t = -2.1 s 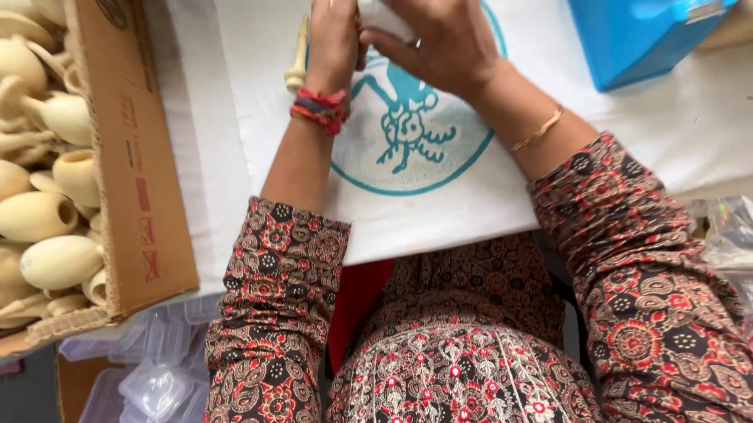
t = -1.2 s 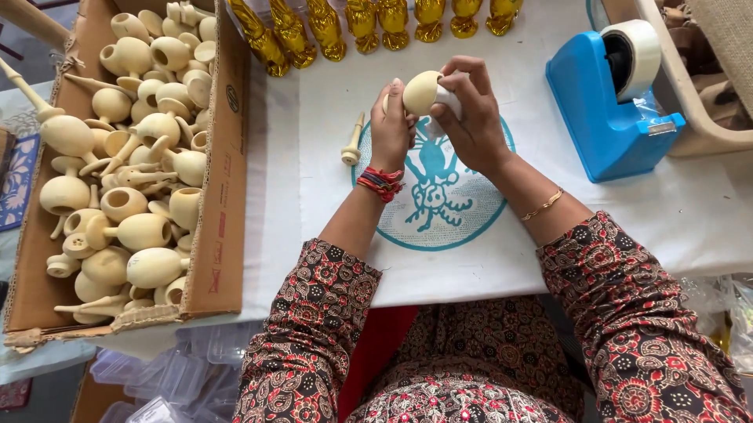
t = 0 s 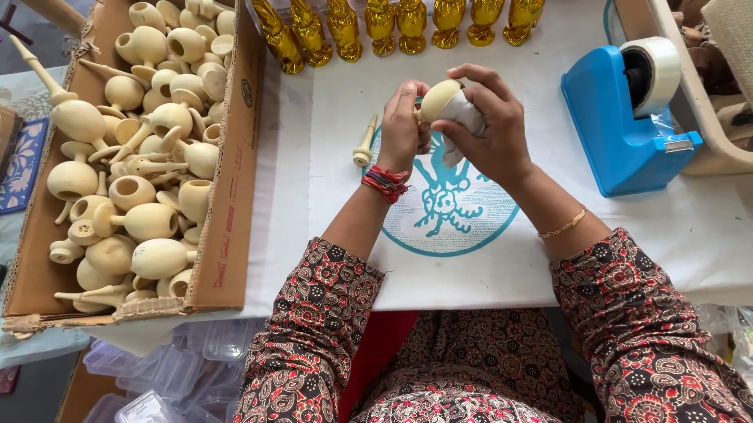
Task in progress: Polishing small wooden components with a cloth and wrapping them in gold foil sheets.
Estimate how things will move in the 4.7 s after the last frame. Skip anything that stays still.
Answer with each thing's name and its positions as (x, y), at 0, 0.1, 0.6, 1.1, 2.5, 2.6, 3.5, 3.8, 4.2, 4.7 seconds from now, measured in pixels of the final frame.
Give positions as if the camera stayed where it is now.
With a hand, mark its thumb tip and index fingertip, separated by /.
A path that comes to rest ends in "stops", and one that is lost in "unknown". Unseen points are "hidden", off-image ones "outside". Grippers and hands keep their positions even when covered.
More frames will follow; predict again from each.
egg-shaped wooden cup with foot: (440, 101) (444, 96) (451, 100) (442, 102) (467, 102) (469, 97) (461, 92) (469, 80) (464, 104) (458, 111)
white polishing cloth: (461, 120) (465, 117) (469, 114) (458, 120) (478, 125) (478, 126) (470, 116) (472, 111) (481, 107) (470, 129)
left hand: (405, 79)/(423, 94) (414, 81)/(428, 94) (418, 85)/(434, 99) (420, 83)/(426, 92) (460, 105)/(449, 89) (464, 108)/(457, 93) (459, 107)/(444, 88) (440, 84)/(448, 98) (475, 116)/(453, 82) (424, 87)/(444, 115)
right hand: (433, 121)/(452, 102) (437, 120)/(455, 102) (442, 114)/(459, 98) (447, 105)/(450, 105) (475, 98)/(463, 105) (480, 94)/(467, 109) (465, 95)/(469, 98) (443, 98)/(485, 72) (472, 83)/(469, 87) (437, 120)/(458, 96)

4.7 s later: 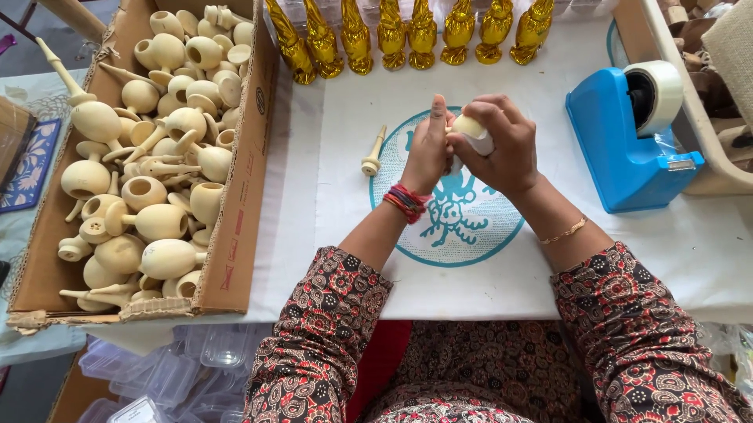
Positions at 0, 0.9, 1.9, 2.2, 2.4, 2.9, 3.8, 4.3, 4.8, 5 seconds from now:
egg-shaped wooden cup with foot: (467, 126) (481, 108) (476, 117) (437, 109) (444, 111) (464, 134) (460, 128) (473, 119) (452, 113) (461, 117)
white polishing cloth: (479, 143) (497, 120) (507, 105) (484, 117) (460, 95) (481, 99) (487, 122) (488, 118) (489, 114) (500, 108)
left hand: (435, 102)/(453, 129) (474, 105)/(470, 105) (497, 130)/(479, 102) (444, 90)/(444, 96) (439, 89)/(445, 89) (465, 100)/(476, 126) (452, 94)/(464, 128) (493, 130)/(482, 103) (450, 87)/(457, 101) (468, 102)/(467, 113)
right hand: (447, 133)/(468, 111) (490, 94)/(486, 99) (499, 103)/(514, 104) (485, 114)/(497, 99) (455, 135)/(463, 102) (472, 114)/(482, 99) (469, 114)/(484, 102) (483, 97)/(476, 112) (470, 107)/(483, 106) (484, 100)/(490, 99)

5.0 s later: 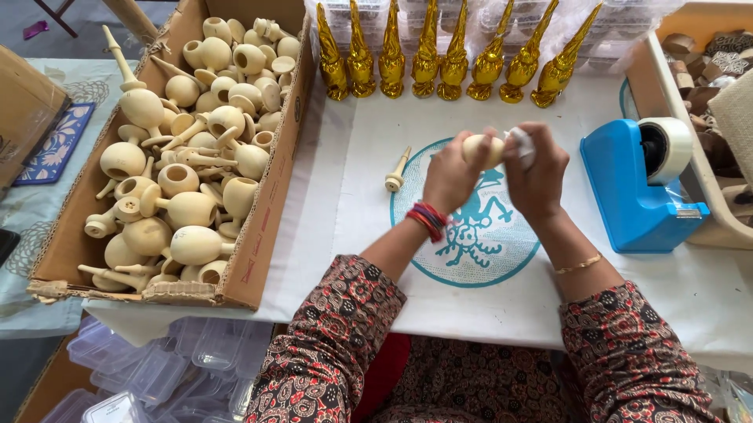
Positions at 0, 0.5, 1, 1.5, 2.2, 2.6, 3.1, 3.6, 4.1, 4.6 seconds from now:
egg-shaped wooden cup with foot: (482, 150) (469, 148) (480, 148) (477, 128) (492, 165) (477, 160) (459, 154) (483, 159) (485, 165) (486, 165)
white polishing cloth: (521, 146) (503, 151) (517, 138) (512, 138) (497, 142) (471, 156) (482, 145) (489, 139) (491, 143) (494, 144)
left hand: (490, 137)/(487, 147) (474, 131)/(475, 137) (493, 150)/(483, 128) (493, 146)/(488, 126) (472, 165)/(474, 148) (466, 173)/(463, 132) (461, 138)/(463, 140) (470, 135)/(466, 139) stops
right hand: (507, 137)/(512, 136) (490, 145)/(495, 144) (498, 133)/(507, 133) (502, 137)/(495, 131) (493, 136)/(489, 126) (468, 162)/(467, 148) (477, 154)/(485, 133) (481, 144)/(477, 140) (494, 140)/(482, 140) (500, 140)/(489, 142)

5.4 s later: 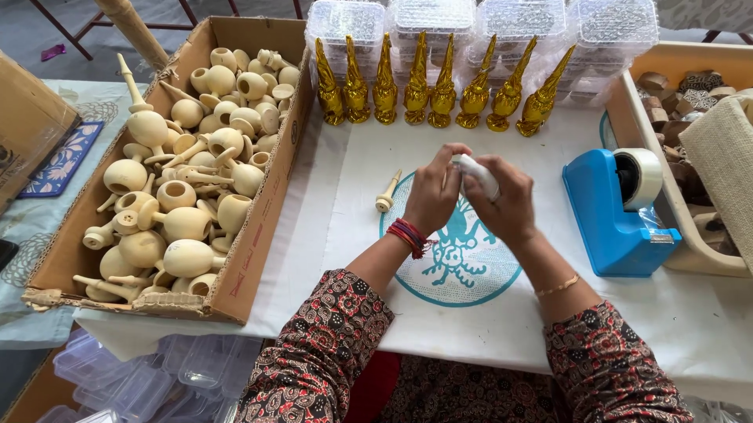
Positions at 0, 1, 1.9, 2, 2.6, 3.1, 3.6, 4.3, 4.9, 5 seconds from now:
egg-shaped wooden cup with foot: hidden (459, 186) (460, 171) (458, 161) (495, 173) (500, 163) stops
white polishing cloth: (476, 174) (473, 174) (493, 167) (494, 169) (506, 158) (521, 150) (452, 172) (469, 165) (464, 173) (465, 174)
slender tapered wooden spire: (388, 193) (388, 193) (388, 193) hidden hidden hidden (441, 155) (450, 156) (444, 149) (444, 153)
left hand: (459, 165)/(470, 153) (443, 163)/(455, 164) (444, 149)/(458, 154) (441, 149)/(454, 146) (415, 171)/(401, 158) (426, 158)/(423, 157) (443, 145)/(443, 145) (454, 150)/(453, 168) (450, 154)/(453, 157) (448, 156)/(454, 155)
right hand: (468, 175)/(471, 164) (470, 187)/(461, 161) (484, 174)/(479, 158) (484, 179)/(482, 154) (487, 174)/(508, 136) (532, 144)/(543, 139) (446, 188)/(459, 160) (466, 172)/(471, 150) (451, 180)/(459, 161) (453, 179)/(459, 158)

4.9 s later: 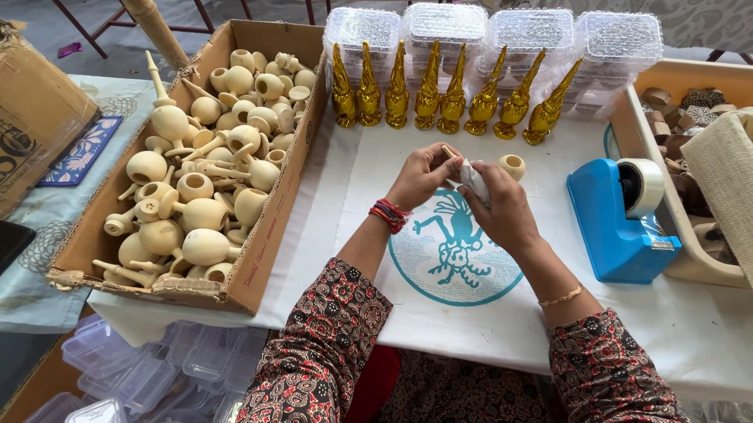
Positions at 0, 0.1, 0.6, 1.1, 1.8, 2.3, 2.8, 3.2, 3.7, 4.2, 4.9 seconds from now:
white polishing cloth: (473, 181) (474, 181) (468, 179) (491, 178) (482, 183) (486, 177) (500, 169) (473, 177) (463, 184) (472, 183) (485, 184)
slender tapered wooden spire: (454, 156) (454, 160) (460, 171) (468, 166) (457, 162) (460, 157) (466, 152) hidden hidden hidden (459, 170)
left hand: (460, 162)/(462, 165) (457, 164)/(463, 163) (464, 163)/(444, 190) (466, 153)/(463, 179) (463, 165)/(464, 174) (467, 163)/(474, 160) (471, 155)/(478, 155) (461, 162)/(469, 142) (451, 156)/(458, 162) (458, 158)/(462, 171) (464, 176)/(472, 160)
right hand: (460, 187)/(469, 169) (462, 187)/(468, 166) (469, 197)/(468, 169) (480, 178)/(486, 158) (470, 188)/(469, 183) (473, 181)/(471, 172) (498, 166)/(481, 173) (471, 183)/(475, 163) (462, 192)/(465, 179) (468, 190)/(470, 180) (479, 180)/(476, 180)

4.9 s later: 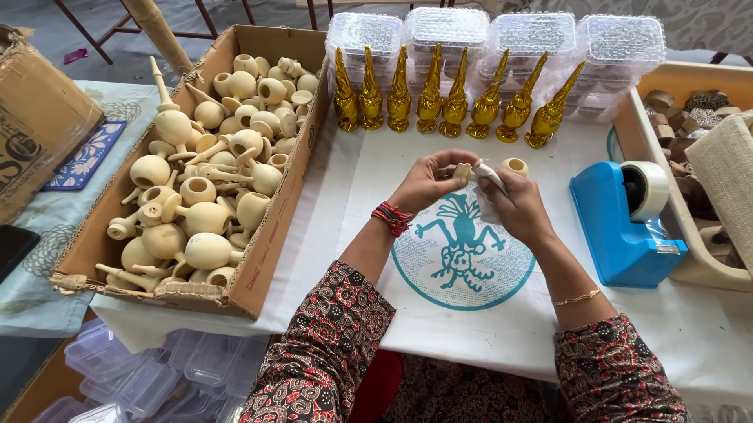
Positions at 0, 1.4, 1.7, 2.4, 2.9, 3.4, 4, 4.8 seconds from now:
white polishing cloth: (487, 186) (488, 190) (485, 192) (516, 182) (479, 196) (468, 199) (481, 168) (493, 180)
slender tapered wooden spire: (461, 172) (462, 170) (460, 165) (479, 180) (471, 163) (467, 162) (472, 172) (479, 187)
left hand: (467, 177)/(474, 161) (474, 181)/(476, 165) (468, 177)/(474, 162) (476, 175)/(476, 167) (477, 171)/(480, 152) (464, 163)/(479, 152) (463, 170)/(470, 148) (472, 188)/(481, 194)
right hand: (482, 182)/(478, 182) (481, 181)/(476, 183) (480, 181)/(472, 182) (518, 160)/(524, 156) (481, 181)/(477, 187) (473, 184)/(468, 193) (483, 180)/(489, 164) (486, 180)/(486, 172)

